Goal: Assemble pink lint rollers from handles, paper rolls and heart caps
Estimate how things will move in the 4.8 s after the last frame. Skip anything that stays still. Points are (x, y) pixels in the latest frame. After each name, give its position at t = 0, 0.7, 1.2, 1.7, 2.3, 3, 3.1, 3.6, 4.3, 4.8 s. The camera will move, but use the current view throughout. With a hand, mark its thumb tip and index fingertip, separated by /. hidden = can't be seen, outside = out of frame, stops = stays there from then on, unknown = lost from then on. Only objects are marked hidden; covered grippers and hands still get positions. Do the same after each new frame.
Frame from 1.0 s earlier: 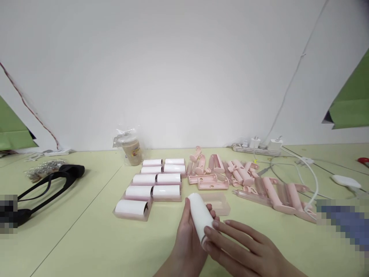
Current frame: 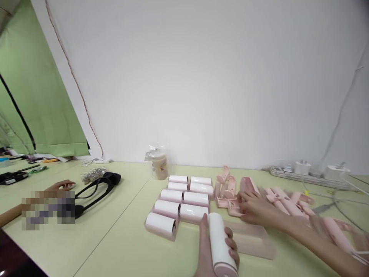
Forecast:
white paper roll: (221, 243) (249, 225) (252, 244) (260, 265) outside (258, 266) (254, 259) (272, 237) (263, 247) (263, 262)
round pink end cap: (226, 271) (263, 252) hidden hidden hidden hidden hidden hidden hidden hidden
pink roller frame: (242, 212) (285, 238) (275, 251) outside outside (279, 270) (270, 257) (272, 220) (260, 231) (260, 246)
clear plastic roller cover: (251, 240) (251, 240) (251, 240) (251, 240) (251, 240) (251, 240) (251, 240) (248, 238) (263, 259) (263, 266)
left hand: (205, 213)/(225, 229) (234, 198)/(253, 212) (256, 218)/(237, 205) outside/(259, 245) outside outside/(268, 249) (274, 275)/(270, 254) (248, 246)/(227, 212) (255, 263)/(241, 230) (252, 267)/(239, 233)
right hand: (242, 212)/(244, 217) (263, 198)/(250, 202) (260, 219)/(249, 201) outside/(274, 261) outside outside/(269, 266) outside/(263, 253) (288, 240)/(271, 219) (274, 239)/(255, 225) (269, 232)/(255, 222)

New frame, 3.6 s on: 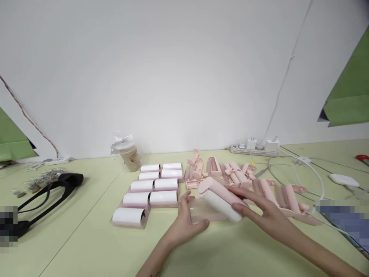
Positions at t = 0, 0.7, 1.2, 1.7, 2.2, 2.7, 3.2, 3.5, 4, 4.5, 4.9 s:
white paper roll: (223, 206) (216, 215) (217, 226) (219, 230) (219, 230) (219, 231) (218, 231) (221, 235) (227, 245) (221, 245) (217, 247)
pink roller frame: (224, 192) (215, 203) (216, 214) (218, 218) (219, 218) (219, 220) (218, 220) (217, 225) (224, 239) (218, 233) (215, 235)
clear plastic roller cover: (206, 211) (217, 224) (217, 229) (219, 233) (219, 234) (220, 235) (219, 234) (223, 238) (232, 249) (222, 248) (218, 248)
translucent pink handle: hidden hidden hidden (224, 179) (220, 201) (219, 207) (219, 208) (219, 212) (223, 218) (220, 218) (216, 220)
left hand: (205, 218)/(192, 192) (210, 229)/(203, 205) (209, 233)/(201, 207) (211, 240)/(203, 213) (211, 240)/(203, 212) (212, 238)/(204, 212) (210, 237)/(203, 214) (218, 245)/(202, 225) (246, 264)/(223, 224) (205, 269)/(213, 223) (199, 270)/(207, 219)
right hand: (233, 206)/(224, 191) (223, 208)/(211, 199) (221, 202)/(213, 196) (220, 177)/(223, 177) (221, 192)/(223, 195) (218, 199)/(228, 199) (219, 193)/(225, 195) (221, 194)/(223, 195) (223, 203)/(226, 211) (217, 182)/(220, 190) (200, 174)/(201, 172)

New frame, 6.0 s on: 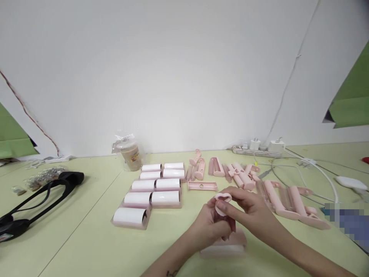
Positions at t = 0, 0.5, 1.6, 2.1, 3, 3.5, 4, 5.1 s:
white paper roll: (224, 250) (225, 250) (232, 269) (231, 273) (227, 265) (219, 149) hidden (223, 155)
pink roller frame: (226, 239) (225, 241) (235, 260) (231, 259) (231, 257) (221, 143) hidden (223, 150)
clear plastic roller cover: (224, 254) (225, 254) (232, 276) outside (225, 269) (219, 151) hidden (223, 157)
translucent pink handle: (221, 219) hidden (227, 237) (225, 241) (225, 233) (232, 133) hidden (224, 141)
pink heart cap: (223, 202) (223, 203) (229, 210) (229, 217) (226, 216) (240, 123) hidden (225, 130)
white paper roll: (130, 216) (130, 216) (130, 216) (130, 216) (130, 216) (130, 216) (131, 218) (240, 236)
clear plastic roller cover: (131, 224) (131, 224) (131, 224) (131, 224) (131, 224) (131, 224) (131, 226) (223, 228)
left hand: (229, 230)/(233, 222) (225, 219)/(228, 220) (208, 207)/(224, 238) (219, 211)/(228, 235) (243, 240)/(236, 243) (154, 211)/(150, 204) (144, 219)/(114, 209) (221, 244)/(222, 186)
right hand: (216, 202)/(216, 209) (215, 206)/(207, 212) (208, 213)/(195, 216) (208, 221)/(208, 229) outside/(216, 235) (222, 150)/(223, 144) unknown

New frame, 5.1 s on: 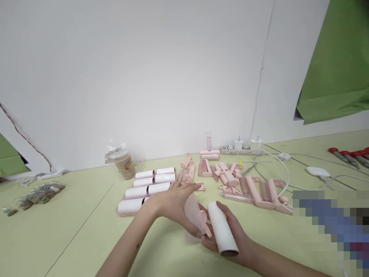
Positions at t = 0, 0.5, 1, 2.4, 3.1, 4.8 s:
white paper roll: (223, 229) (229, 205) (211, 241) (199, 234) (200, 202) (189, 218)
clear plastic roller cover: (195, 218) (192, 216) (187, 207) stops
round pink end cap: (204, 219) (218, 194) (210, 227) (197, 221) hidden hidden
round pink end cap: (207, 230) (219, 202) hidden hidden (211, 204) (199, 235)
pink roller frame: (228, 175) (228, 175) (228, 175) (228, 175) (228, 175) (216, 207)
left hand: (199, 234)/(202, 185) (198, 226)/(188, 211) (213, 259)/(200, 215) (203, 236)/(195, 216) (197, 196)/(211, 195) (186, 197)/(196, 203)
right hand: (213, 202)/(199, 208) (225, 184)/(220, 187) (211, 265)/(204, 226) (219, 217)/(210, 212) (224, 234)/(206, 220) (210, 196)/(203, 181)

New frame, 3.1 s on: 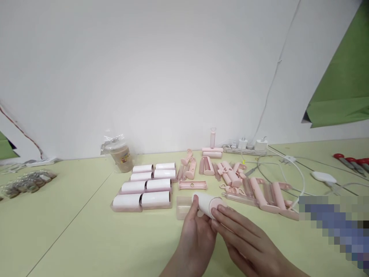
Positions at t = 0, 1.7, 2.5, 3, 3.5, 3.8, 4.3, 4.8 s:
white paper roll: (208, 205) (195, 220) (206, 226) (203, 236) (206, 263) (205, 263) (211, 232) (219, 232)
clear plastic roller cover: (187, 208) (187, 208) (187, 208) (187, 208) (187, 208) (187, 208) (187, 208) (220, 243)
round pink end cap: (218, 207) (202, 240) hidden hidden hidden hidden hidden hidden
pink roller frame: (231, 174) (222, 210) (221, 228) (213, 247) (222, 272) (220, 261) (224, 229) (218, 219)
left hand: (202, 196)/(218, 196) (189, 197)/(199, 203) (217, 213)/(197, 196) (213, 276)/(209, 227) outside/(212, 259) outside/(213, 255) (213, 243)/(198, 199) (218, 259)/(202, 211)
right hand: (232, 241)/(213, 226) (215, 197)/(208, 180) (212, 209)/(206, 199) (222, 247)/(217, 237) (234, 273)/(227, 268) (234, 273)/(227, 267) (221, 241)/(211, 218) (226, 227)/(217, 213)

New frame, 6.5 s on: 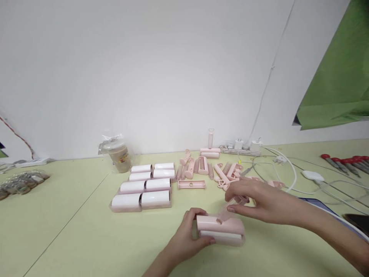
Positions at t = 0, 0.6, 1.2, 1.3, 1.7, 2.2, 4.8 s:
white paper roll: (221, 237) (221, 237) (221, 237) (219, 237) (210, 232) (212, 236) hidden
clear plastic roller cover: (221, 242) (221, 241) (222, 241) (221, 240) (210, 236) (212, 240) hidden
pink roller frame: (220, 225) (220, 225) (218, 228) (215, 227) (210, 221) (215, 227) hidden
translucent pink handle: (229, 211) (222, 213) (221, 218) (219, 218) (211, 207) (211, 204) hidden
pink heart cap: hidden hidden hidden hidden (222, 184) (223, 184) (215, 191)
left hand: (212, 243)/(204, 215) (212, 243)/(205, 215) (214, 248)/(206, 223) (215, 247)/(206, 222) (202, 244)/(198, 209) (236, 214)/(224, 191) unknown
right hand: (230, 207)/(232, 207) (223, 211)/(230, 215) (220, 199)/(230, 210) (219, 201)/(226, 212) (228, 179)/(225, 181) (226, 188)/(226, 187) (205, 202)/(207, 214)

